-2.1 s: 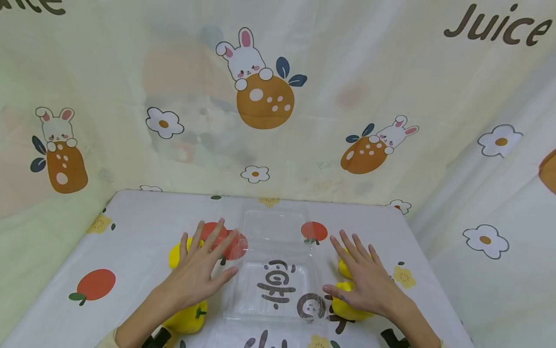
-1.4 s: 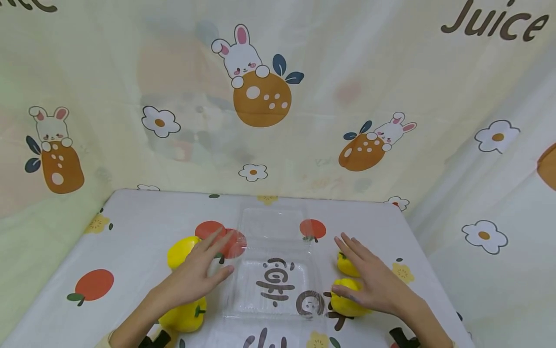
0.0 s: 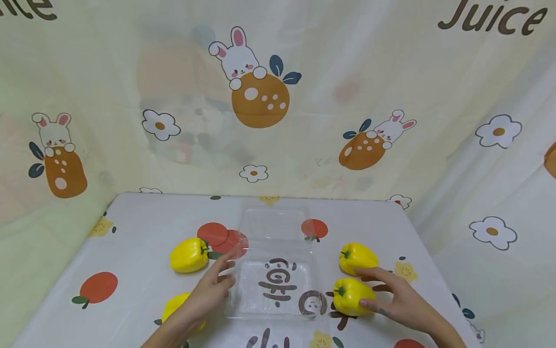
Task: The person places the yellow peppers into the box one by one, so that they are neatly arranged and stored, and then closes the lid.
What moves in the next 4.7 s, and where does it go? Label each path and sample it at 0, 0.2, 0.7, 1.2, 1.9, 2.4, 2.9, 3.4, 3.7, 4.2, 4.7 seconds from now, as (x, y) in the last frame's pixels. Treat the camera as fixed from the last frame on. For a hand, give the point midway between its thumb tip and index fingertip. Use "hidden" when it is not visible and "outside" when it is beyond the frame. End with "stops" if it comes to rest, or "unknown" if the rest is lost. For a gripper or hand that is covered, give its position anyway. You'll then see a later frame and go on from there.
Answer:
yellow bell pepper: (354, 298) (354, 298) (354, 297) (355, 297) (355, 291) (346, 283) (330, 285) (314, 288) (309, 290) (304, 293) (299, 297)
right hand: (361, 281) (361, 282) (360, 284) (359, 286) (361, 282) (351, 275) (335, 277) (320, 279) (315, 280) (308, 283) (303, 289)

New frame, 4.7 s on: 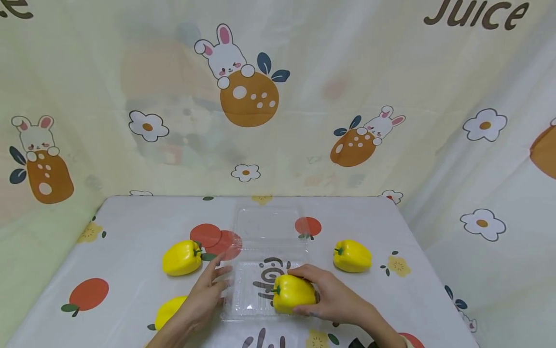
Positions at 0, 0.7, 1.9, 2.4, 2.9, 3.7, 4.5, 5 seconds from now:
right hand: (297, 287) (294, 289) (309, 275) (334, 257) (356, 243) (358, 249) stops

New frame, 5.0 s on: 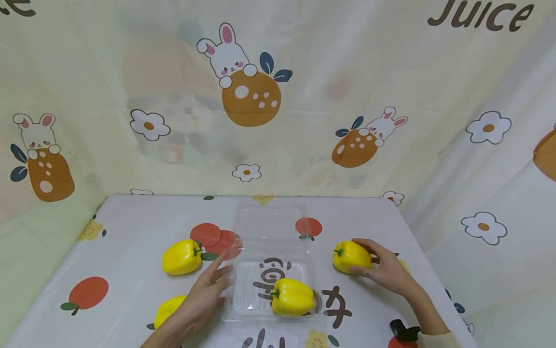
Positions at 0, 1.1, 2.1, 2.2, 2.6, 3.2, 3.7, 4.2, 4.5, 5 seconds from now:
yellow bell pepper: (352, 257) (330, 254) (310, 259) (308, 259) (305, 260) (300, 260) (297, 261) stops
right hand: (357, 250) (337, 248) (315, 252) (314, 252) (310, 253) (305, 255) (302, 256) (299, 258) stops

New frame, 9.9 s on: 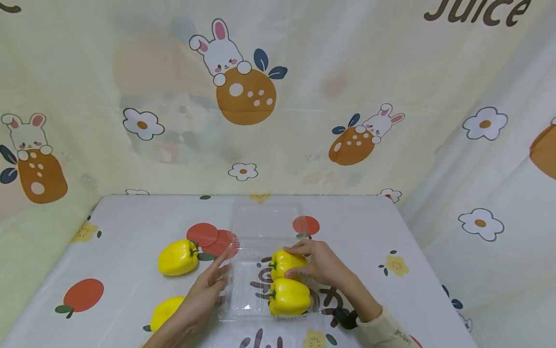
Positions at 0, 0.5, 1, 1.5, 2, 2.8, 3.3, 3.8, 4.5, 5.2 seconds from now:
right hand: (293, 258) (293, 259) (292, 259) (292, 258) (292, 258) (307, 254) (318, 258) (318, 263) stops

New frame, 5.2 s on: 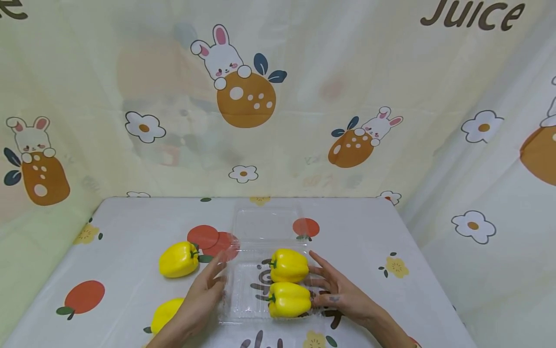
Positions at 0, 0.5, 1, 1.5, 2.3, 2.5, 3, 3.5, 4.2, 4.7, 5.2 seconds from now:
yellow bell pepper: (172, 317) (172, 317) (172, 317) (172, 317) (176, 318) (176, 318) (177, 318) (180, 314) (187, 305) (200, 300) (215, 300)
left hand: (236, 261) (226, 261) (206, 297) (199, 304) (193, 310) (192, 310) (193, 310) (196, 306) (204, 292) (216, 289) (230, 291)

